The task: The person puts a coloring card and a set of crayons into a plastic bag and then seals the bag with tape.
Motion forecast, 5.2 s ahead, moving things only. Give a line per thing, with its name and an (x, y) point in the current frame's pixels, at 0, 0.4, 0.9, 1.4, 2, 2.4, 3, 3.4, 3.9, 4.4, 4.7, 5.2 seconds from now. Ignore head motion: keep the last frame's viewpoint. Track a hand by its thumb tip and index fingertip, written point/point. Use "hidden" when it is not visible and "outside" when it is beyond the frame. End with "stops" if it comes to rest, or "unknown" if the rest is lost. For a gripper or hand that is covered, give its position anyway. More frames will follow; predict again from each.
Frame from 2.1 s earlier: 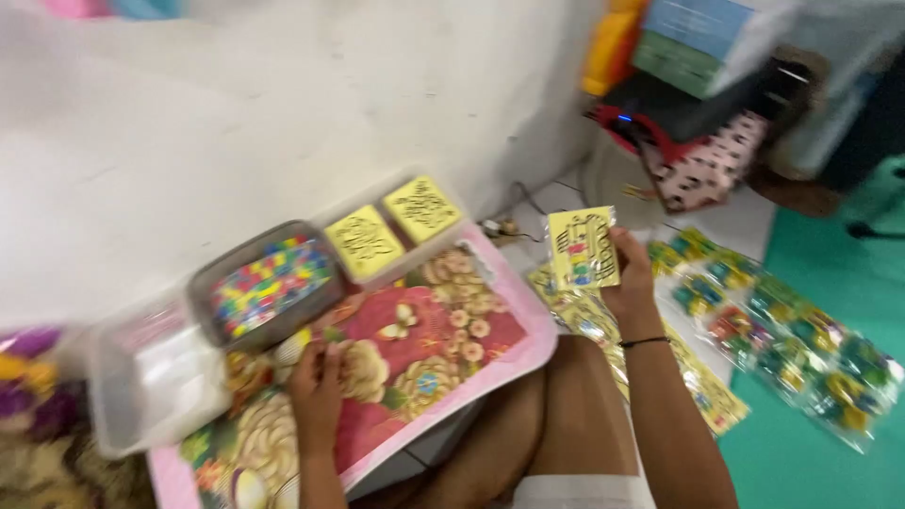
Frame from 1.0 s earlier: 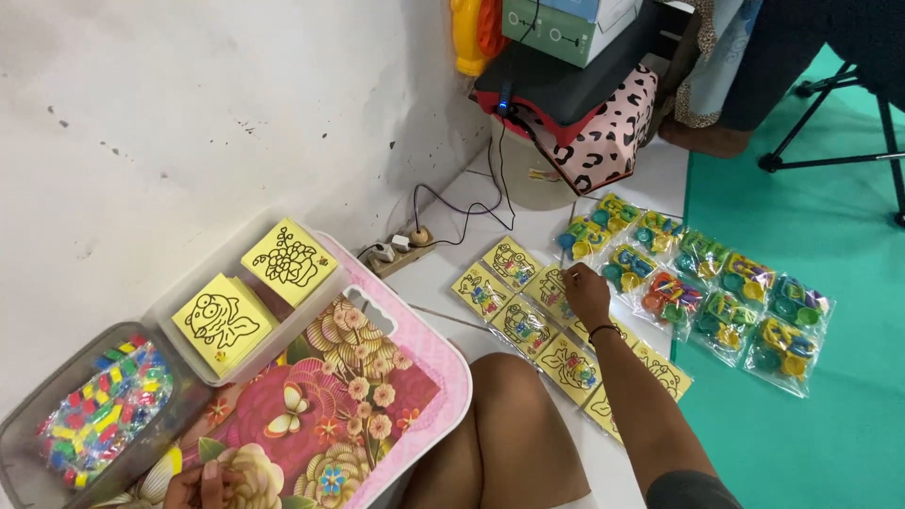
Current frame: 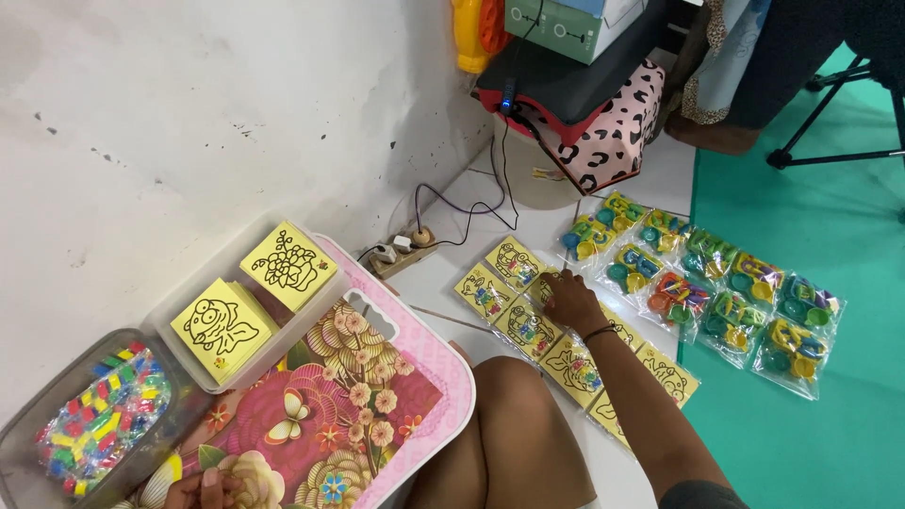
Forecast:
bagged yellow coloring card with crayons: (553, 294) (554, 294) (555, 291) (556, 291) (562, 294) (562, 294) (556, 294) (556, 294) (558, 293) (559, 291) (553, 295) (528, 388)
left hand: (218, 468)/(235, 488) (215, 469)/(237, 487) (217, 469)/(227, 478) (221, 465)/(225, 470) (220, 466)/(226, 469) (216, 469)/(228, 471) (217, 472)/(228, 475) (218, 470)/(233, 474) (220, 464)/(245, 474) (223, 464)/(242, 473) (224, 462)/(234, 467) (203, 481)/(209, 468)
right hand: (553, 303)/(545, 276) (551, 308)/(548, 276) (565, 302)/(553, 299) (561, 304)/(554, 301) (536, 345)/(508, 319) (534, 336)/(513, 312) (560, 311)/(547, 287) (557, 308)/(552, 285) (557, 313)/(549, 287) (557, 309)/(552, 287) (548, 300)/(541, 275) (301, 414)/(279, 386)

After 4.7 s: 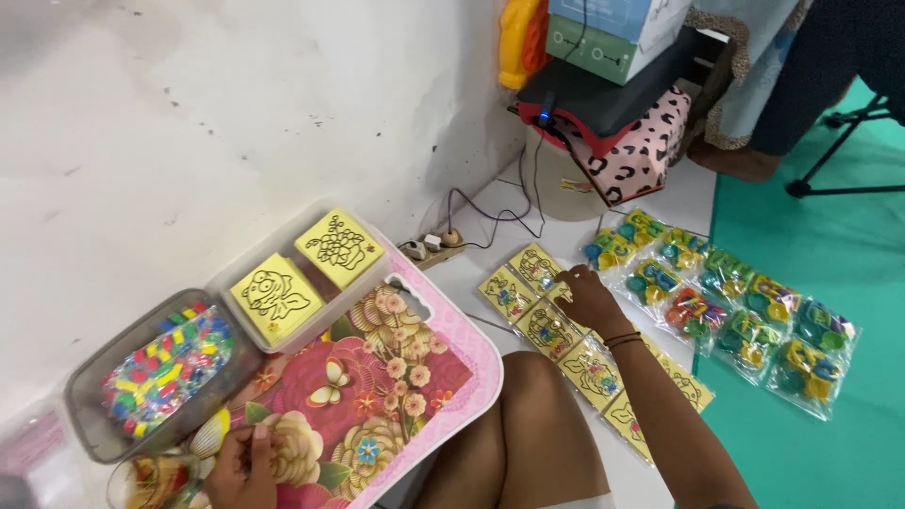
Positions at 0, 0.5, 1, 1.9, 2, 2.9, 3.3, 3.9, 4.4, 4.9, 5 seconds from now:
bagged yellow coloring card with crayons: (568, 298) (556, 355) stops
clear plastic bag: hidden hidden hidden hidden hidden (104, 456) (83, 482) (315, 381) (287, 407) (297, 404) (302, 398)
left hand: (261, 431)/(268, 438) (250, 438)/(255, 428) (217, 453)/(220, 437) (82, 464)/(43, 444) (109, 459)/(96, 442) (147, 465)/(135, 468) (57, 477)/(76, 442) (271, 456)/(294, 413) (257, 469)/(248, 416) (254, 453)/(242, 407) (293, 445)/(264, 397)
right hand: (563, 303)/(556, 280) (349, 374)/(331, 349) (237, 416)/(258, 410) (283, 387)/(309, 385) (291, 382)/(308, 379) (283, 389)/(301, 384) (288, 387)/(301, 384) (329, 346)/(324, 359) (325, 362)/(321, 357) (325, 353)/(321, 355) (328, 349)/(324, 350)

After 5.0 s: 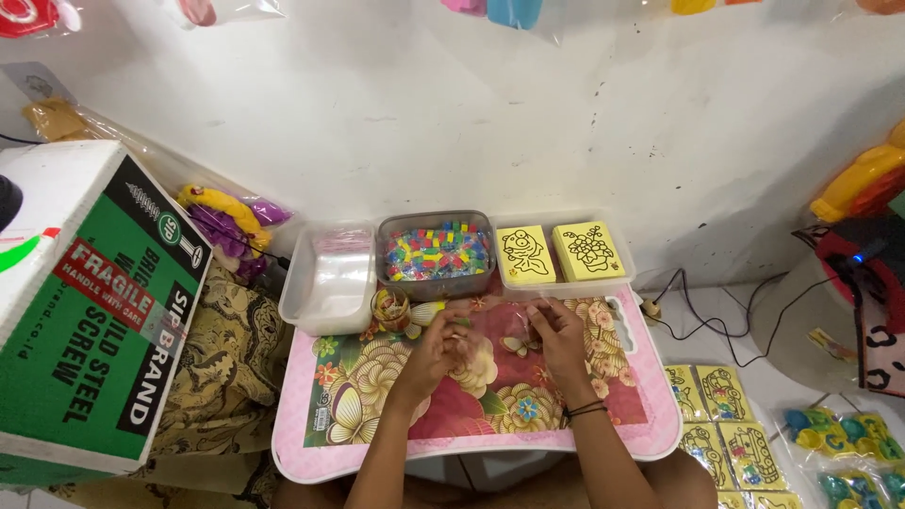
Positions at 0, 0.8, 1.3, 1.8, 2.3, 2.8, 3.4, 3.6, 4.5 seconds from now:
left hand: (469, 357)/(465, 310) (459, 326)/(466, 333) (455, 324)/(465, 331) (452, 325)/(462, 323) (457, 329)/(460, 329) (458, 327)/(464, 340) (436, 314)/(448, 353) (443, 317)/(451, 352) (454, 320)/(457, 350)
right hand: (530, 309)/(526, 308) (538, 309)/(533, 309) (538, 309)/(533, 306) (537, 309)/(537, 309) (532, 320)/(526, 306) (530, 312)/(509, 313) (544, 307)/(513, 327) (549, 308)/(518, 303) (550, 316)/(534, 352)

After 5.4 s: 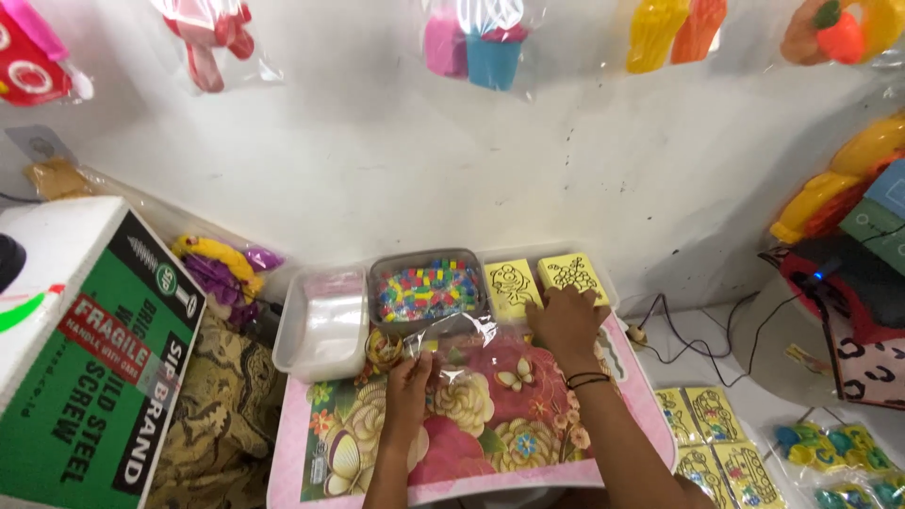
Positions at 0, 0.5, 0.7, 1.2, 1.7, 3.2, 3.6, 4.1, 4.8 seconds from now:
clear plastic bag: (460, 344) (454, 326) (454, 327) (461, 337) (459, 339) (460, 340) (461, 341) (467, 339) (474, 342)
yellow fish coloring card: (512, 288) (513, 280) (520, 277) (540, 312) (546, 318) (537, 332) (532, 336) (527, 339) (520, 341)
right hand: (530, 305)/(549, 307) (527, 301)/(542, 299) (537, 292)/(547, 289) (565, 313)/(570, 298) (562, 334)/(578, 301) (554, 335)/(570, 295) (549, 338)/(566, 297) (544, 339)/(558, 298) (535, 340)/(550, 296)

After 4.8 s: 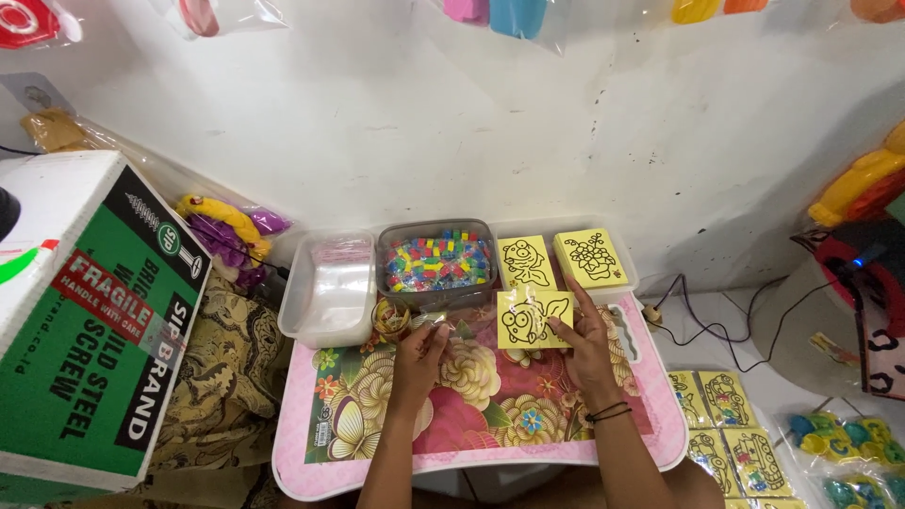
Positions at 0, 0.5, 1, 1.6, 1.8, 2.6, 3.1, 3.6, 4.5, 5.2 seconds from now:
yellow fish coloring card: (534, 318) (528, 322) (533, 319) (528, 320) (520, 325) (500, 326) (498, 327) (493, 325) (486, 329) (482, 330)
left hand: (445, 327)/(455, 342) (445, 327)/(456, 343) (448, 329)/(459, 343) (451, 330)/(463, 343) (451, 332)/(463, 345) (452, 330)/(463, 349) (459, 337)/(459, 354) (461, 341)/(460, 346) (467, 340)/(452, 363) (463, 339)/(456, 360)
right hand: (549, 318)/(568, 272) (549, 316)/(548, 303) (553, 313)/(555, 298) (534, 322)/(544, 309) (532, 323)/(536, 318) (534, 325)/(534, 314) (539, 324)/(534, 311) (529, 331)/(531, 313) (531, 331)/(528, 315) (531, 334)/(524, 317)

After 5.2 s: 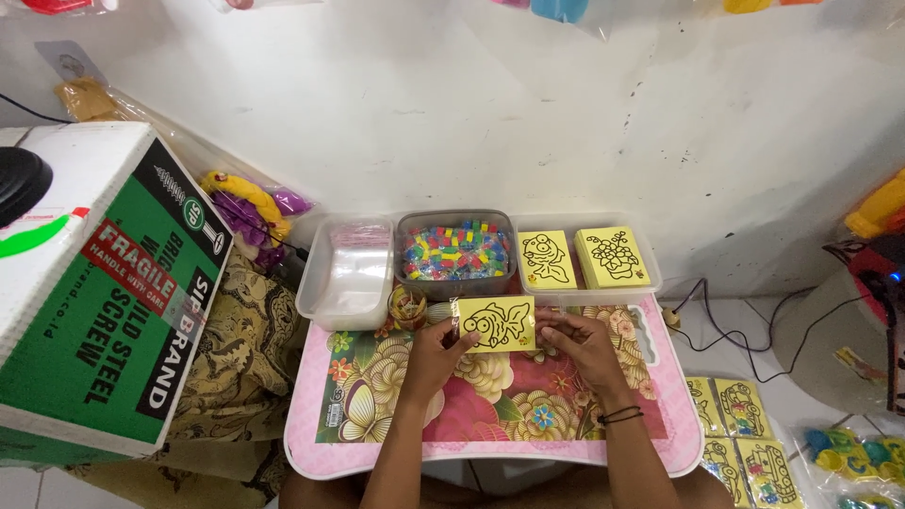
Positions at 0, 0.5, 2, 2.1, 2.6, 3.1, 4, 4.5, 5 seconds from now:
left hand: (478, 332)/(469, 353) (484, 333)/(461, 355) (481, 335)/(480, 347) (480, 335)/(479, 344) (475, 335)/(479, 342) (459, 322)/(474, 340) (459, 318)/(463, 353) (455, 326)/(472, 327) (459, 323)/(471, 334)

